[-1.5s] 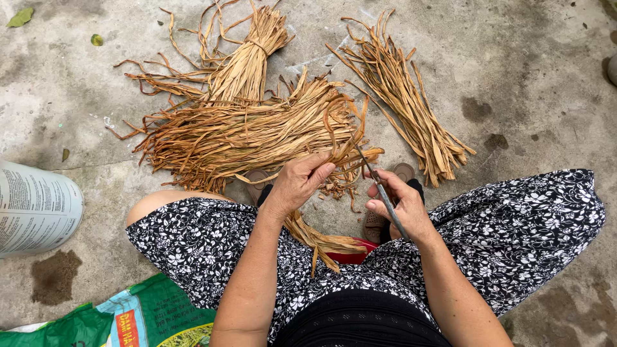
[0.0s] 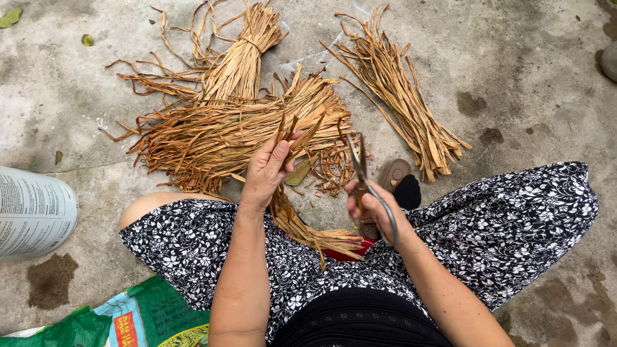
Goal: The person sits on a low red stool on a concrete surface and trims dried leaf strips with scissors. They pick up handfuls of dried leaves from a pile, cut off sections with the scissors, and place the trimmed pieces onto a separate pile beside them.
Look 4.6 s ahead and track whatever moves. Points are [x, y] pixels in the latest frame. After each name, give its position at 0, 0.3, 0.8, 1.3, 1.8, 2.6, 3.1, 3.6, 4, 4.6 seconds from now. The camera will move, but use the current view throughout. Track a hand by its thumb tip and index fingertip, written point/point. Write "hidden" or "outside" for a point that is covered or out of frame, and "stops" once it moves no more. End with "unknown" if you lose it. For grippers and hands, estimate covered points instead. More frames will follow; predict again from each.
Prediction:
metal scissors: [362, 180] [356, 173] [372, 171] [356, 168] [356, 162] [383, 144] [436, 130] [445, 129] [424, 124] [376, 130]
handful of dried leaf strips: [277, 183] [279, 182] [279, 184] [281, 187] [278, 177] [313, 82] [396, 93] hidden hidden hidden
left hand: [285, 143]/[300, 135] [294, 148]/[308, 141] [287, 146]/[303, 140] [283, 154]/[304, 149] [264, 148]/[286, 131] outside/[279, 1] [316, 81]/[313, 79] [292, 150]/[276, 132] [289, 132]/[279, 129] [360, 174]/[351, 168]
right hand: [364, 194]/[349, 188] [370, 177]/[339, 179] [381, 172]/[355, 180] [371, 162]/[335, 171] [334, 179]/[337, 164] [367, 152]/[368, 131] [426, 138]/[443, 126] [431, 137]/[448, 125] [410, 127]/[423, 119] [355, 137]/[355, 133]

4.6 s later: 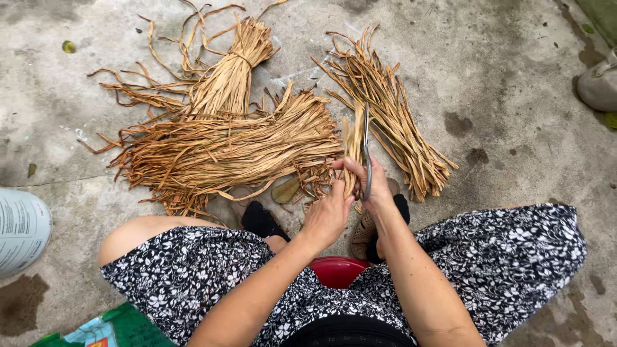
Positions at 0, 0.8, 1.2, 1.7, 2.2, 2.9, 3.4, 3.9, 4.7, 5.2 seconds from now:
metal scissors: [366, 151] [343, 183] [328, 201] [329, 204] [346, 196] [348, 200] [350, 198] [360, 189] [372, 181] [375, 197]
handful of dried leaf strips: [351, 169] [334, 184] [319, 188] [300, 192] [283, 202] [281, 203] [282, 205] [284, 205] [292, 211] [302, 214]
left hand: [350, 195]/[341, 189] [327, 187]/[336, 177] [299, 172]/[332, 175] [298, 169]/[305, 152] [300, 170]/[304, 178] [310, 186]/[308, 191] [313, 188]/[310, 195] [314, 190]/[316, 190] [320, 195]/[323, 194] [332, 197]/[332, 181]
right hand: [346, 157]/[345, 154] [328, 202]/[335, 181] [318, 221]/[321, 201] [320, 225]/[320, 196] [335, 220]/[343, 180] [336, 219]/[340, 192] [335, 222]/[346, 186] [345, 209]/[350, 190] [350, 196]/[357, 173] [351, 201]/[366, 177]

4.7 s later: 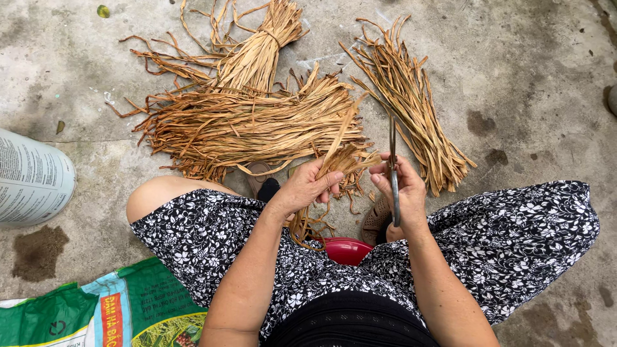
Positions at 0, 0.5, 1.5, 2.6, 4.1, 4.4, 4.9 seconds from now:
metal scissors: [393, 166] [396, 180] [369, 187] [391, 174] [389, 164] [377, 162] [377, 172]
handful of dried leaf strips: [310, 188] [320, 192] [310, 184] [311, 188] [339, 184] [344, 191] [360, 169]
left hand: [340, 175]/[342, 174] [352, 178]/[353, 163] [334, 165]/[334, 158] [342, 175]/[337, 159] [352, 160]/[357, 156] [365, 169]/[366, 156] [374, 136]/[382, 129]
right hand: [370, 179]/[378, 157] [372, 182]/[389, 159] [352, 196]/[360, 168] [368, 193]/[377, 162] [365, 177]/[380, 154] [360, 176]/[375, 152] [354, 181]/[370, 152]

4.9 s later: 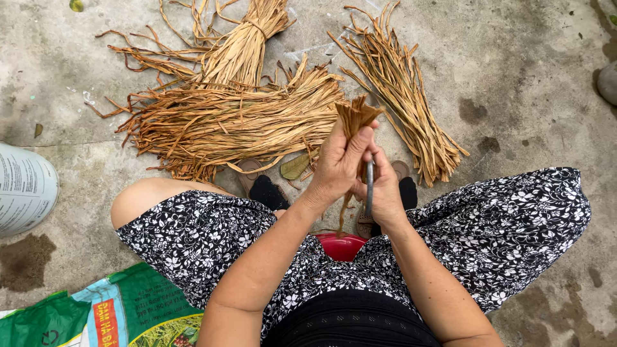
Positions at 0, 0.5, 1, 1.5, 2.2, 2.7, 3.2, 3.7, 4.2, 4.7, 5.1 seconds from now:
metal scissors: [370, 166] [427, 153] [330, 208] [360, 196] [361, 179] [359, 181] [358, 181] [373, 172] [373, 170] [408, 163] [356, 178]
handful of dried leaf strips: [353, 164] [389, 161] [308, 163] [290, 159] [284, 167] [284, 163] [288, 164] [291, 178] [290, 180] [278, 174] [274, 171]
left hand: [366, 130]/[373, 123] [346, 154]/[362, 173] [290, 114]/[306, 105] [272, 110]/[286, 104] [309, 140]/[315, 133] [303, 135]/[310, 137] [308, 140]/[315, 139] [322, 159]/[325, 167] [322, 160]/[316, 178] [294, 135]/[306, 138] [286, 129]/[300, 134]
right hand: [347, 176]/[362, 146] [375, 168]/[388, 149] [323, 230]/[319, 213] [357, 204]/[346, 173] [351, 202]/[356, 166] [349, 203]/[352, 172] [347, 203]/[346, 178] [361, 188]/[358, 160] [360, 185]/[359, 171] [392, 165]/[385, 162] [349, 182]/[342, 171]

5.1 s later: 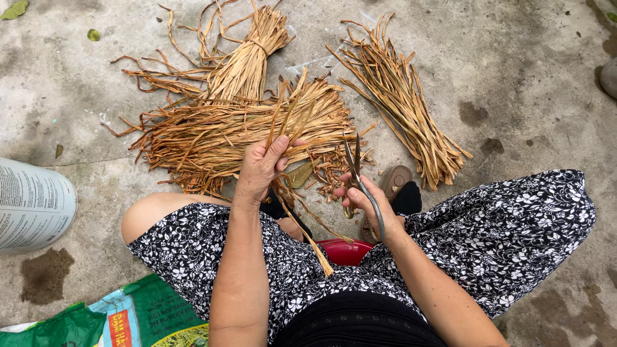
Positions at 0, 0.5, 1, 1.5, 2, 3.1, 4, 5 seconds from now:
metal scissors: [357, 183] [375, 171] [318, 172] [413, 143] [445, 149] [474, 108] [418, 142] [396, 143]
handful of dried leaf strips: [277, 179] [290, 178] [292, 144] [353, 84] [400, 108] hidden hidden hidden
handful of dried leaf strips: hidden hidden hidden hidden hidden hidden [271, 140] [292, 160]
left hand: [286, 139]/[301, 143] [305, 144]/[311, 146] [252, 86]/[275, 96] [312, 12]/[326, 19] [301, 108]/[294, 105] [282, 147]/[279, 144] [288, 134]/[283, 130] [305, 154]/[299, 153]
right hand: [350, 187]/[344, 177] [358, 182]/[358, 172] [303, 184]/[311, 164] [397, 147]/[406, 134] [435, 158]/[455, 145] [460, 103]/[470, 107] [407, 147]/[406, 140] [386, 147]/[385, 144]

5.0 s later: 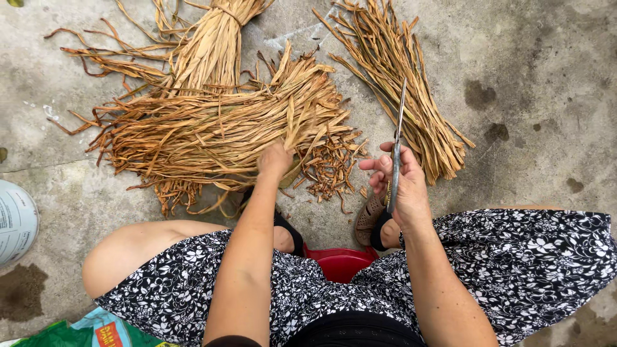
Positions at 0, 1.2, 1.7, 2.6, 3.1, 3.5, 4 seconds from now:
metal scissors: [396, 149] [383, 184] [339, 196] [363, 198] [343, 191] [347, 192] [360, 182]
handful of dried leaf strips: [278, 154] [359, 173] [305, 185] [285, 184] [283, 188] [276, 188] [277, 190]
left hand: [292, 148]/[285, 145] [327, 204]/[336, 175] [315, 182]/[313, 142] [281, 166]/[304, 159] [296, 171]/[301, 161] [293, 175]/[293, 158] [294, 180]/[297, 164]
right hand: [384, 156]/[383, 148] [350, 188]/[352, 170] [320, 208]/[313, 189] [340, 208]/[347, 166] [332, 214]/[339, 177] [333, 215]/[342, 177] [342, 205]/[346, 174]

